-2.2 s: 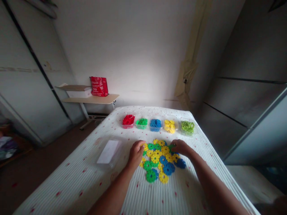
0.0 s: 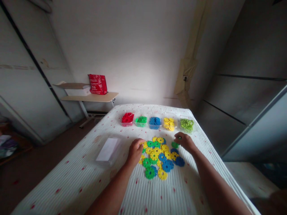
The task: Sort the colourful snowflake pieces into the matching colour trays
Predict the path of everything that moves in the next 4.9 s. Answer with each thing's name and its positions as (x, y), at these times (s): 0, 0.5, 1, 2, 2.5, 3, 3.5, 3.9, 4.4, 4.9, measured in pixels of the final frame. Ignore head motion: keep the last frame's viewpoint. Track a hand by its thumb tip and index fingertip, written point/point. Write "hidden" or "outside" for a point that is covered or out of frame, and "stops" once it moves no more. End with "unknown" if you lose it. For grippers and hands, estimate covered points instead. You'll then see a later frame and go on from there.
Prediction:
green snowflake piece: (180, 137) (174, 145) (162, 140) (157, 142) (149, 117) hidden hidden hidden hidden hidden
green snowflake piece: (175, 145) (174, 147) (162, 140) (157, 143) (149, 118) hidden hidden hidden hidden hidden
left hand: (142, 144)/(145, 143) (142, 144)/(145, 143) (141, 145)/(145, 143) (141, 145)/(145, 143) (140, 145)/(144, 142) (138, 144)/(143, 141) (147, 149)/(151, 148) (145, 148)/(146, 151) (149, 146)/(150, 143) unknown
right hand: (176, 140)/(175, 138) (177, 147)/(174, 145) (165, 143)/(160, 138) (160, 147)/(156, 140) (146, 121)/(147, 119) (170, 131)/(169, 134) (181, 142)/(180, 143) stops

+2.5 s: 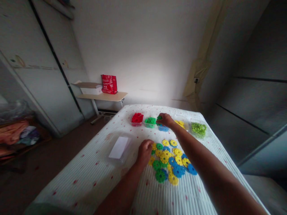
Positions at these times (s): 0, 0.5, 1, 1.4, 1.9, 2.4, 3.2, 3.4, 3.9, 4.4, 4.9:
blue snowflake piece: hidden hidden (159, 148) (159, 148) (160, 145) (162, 146) (166, 147) (165, 146) (172, 160) (173, 160) (169, 158)
left hand: (150, 146)/(154, 144) (148, 145)/(153, 143) (157, 151)/(161, 150) (155, 149)/(156, 153) (159, 148)/(160, 145) unknown
right hand: (157, 123)/(158, 120) (181, 134)/(180, 137) (192, 147)/(191, 148) stops

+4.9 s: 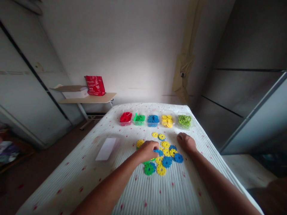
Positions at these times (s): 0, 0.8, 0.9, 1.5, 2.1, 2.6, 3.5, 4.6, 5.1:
left hand: (156, 155)/(157, 152) (152, 115)/(149, 114) (149, 119)/(148, 117) (137, 149)/(142, 145) stops
right hand: (179, 137)/(178, 139) (179, 137)/(178, 139) (179, 137)/(178, 139) (169, 142)/(168, 142) (171, 143)/(170, 142) (167, 146)/(163, 142) (159, 135)/(158, 133) (163, 138)/(160, 134) (167, 137)/(163, 134)

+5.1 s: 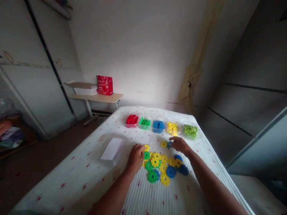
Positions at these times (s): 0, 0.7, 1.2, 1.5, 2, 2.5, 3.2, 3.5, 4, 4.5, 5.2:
yellow snowflake piece: (164, 144) (164, 144) (164, 144) (164, 144) (164, 144) (164, 144) (164, 144) (164, 144) (169, 143) stops
blue snowflake piece: (170, 145) (180, 155) (179, 156) (183, 153) (187, 169) (189, 167) hidden hidden hidden hidden hidden
green snowflake piece: hidden (167, 144) (167, 144) (167, 144) (167, 144) (167, 144) (167, 144) (167, 144) (173, 144) (176, 150) (159, 149)
green snowflake piece: (146, 155) (146, 155) (146, 155) (146, 155) (146, 155) (146, 155) (146, 155) (146, 155) (146, 155) (145, 154) (143, 150)
left hand: (140, 153)/(146, 150) (140, 153)/(146, 150) (140, 152)/(146, 150) (140, 152)/(146, 150) (141, 152)/(146, 150) (140, 153)/(146, 150) (140, 153)/(146, 150) (140, 153)/(146, 150) (139, 152)/(144, 148) (145, 157)/(145, 153) (141, 152)/(143, 150)
right hand: (172, 145)/(169, 141) (184, 161)/(177, 154) (182, 161)/(177, 156) (183, 157)/(182, 155) (191, 177)/(185, 170) (189, 175)/(188, 172) (169, 133)/(168, 135) (173, 146)/(169, 139) (170, 146)/(170, 142) (176, 151)/(175, 149) (175, 144)/(173, 145)

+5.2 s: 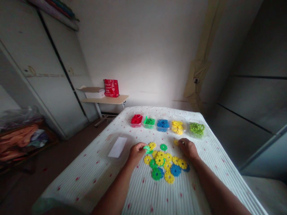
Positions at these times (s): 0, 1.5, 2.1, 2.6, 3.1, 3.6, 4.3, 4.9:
green snowflake piece: (163, 147) (163, 147) (166, 149) (157, 138) hidden hidden hidden hidden
green snowflake piece: (147, 148) (163, 143) (166, 148) (156, 136) hidden hidden hidden hidden
left hand: (145, 150)/(147, 148) (159, 141)/(162, 140) (163, 149)/(166, 144) (156, 135)/(156, 133) (148, 123)/(150, 120) (156, 164)/(159, 161) (158, 164)/(156, 150) (153, 162)/(153, 151)
right hand: (180, 142)/(178, 144) (179, 143)/(177, 144) (179, 143)/(177, 145) (179, 143)/(177, 145) (179, 143)/(177, 145) (182, 145)/(180, 145) (175, 154)/(170, 152) (161, 164)/(160, 159)

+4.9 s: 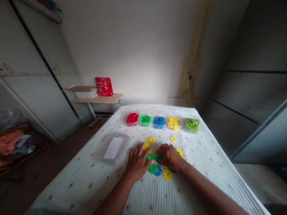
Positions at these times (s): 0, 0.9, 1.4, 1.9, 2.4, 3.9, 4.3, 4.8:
green snowflake piece: (159, 156) (160, 150) (160, 150) (160, 150) (159, 146) hidden hidden hidden
blue snowflake piece: (184, 164) (184, 164) (184, 164) (184, 164) (184, 164) (183, 164) (178, 160) (180, 155)
left hand: (150, 160)/(150, 149) (143, 155)/(148, 148) stops
right hand: (159, 161)/(158, 156) (162, 150)/(161, 149) (163, 150)/(161, 149) (163, 151)/(161, 149) (161, 145)/(160, 145) (186, 164)/(185, 164) (181, 159)/(178, 156) (183, 159)/(180, 154)

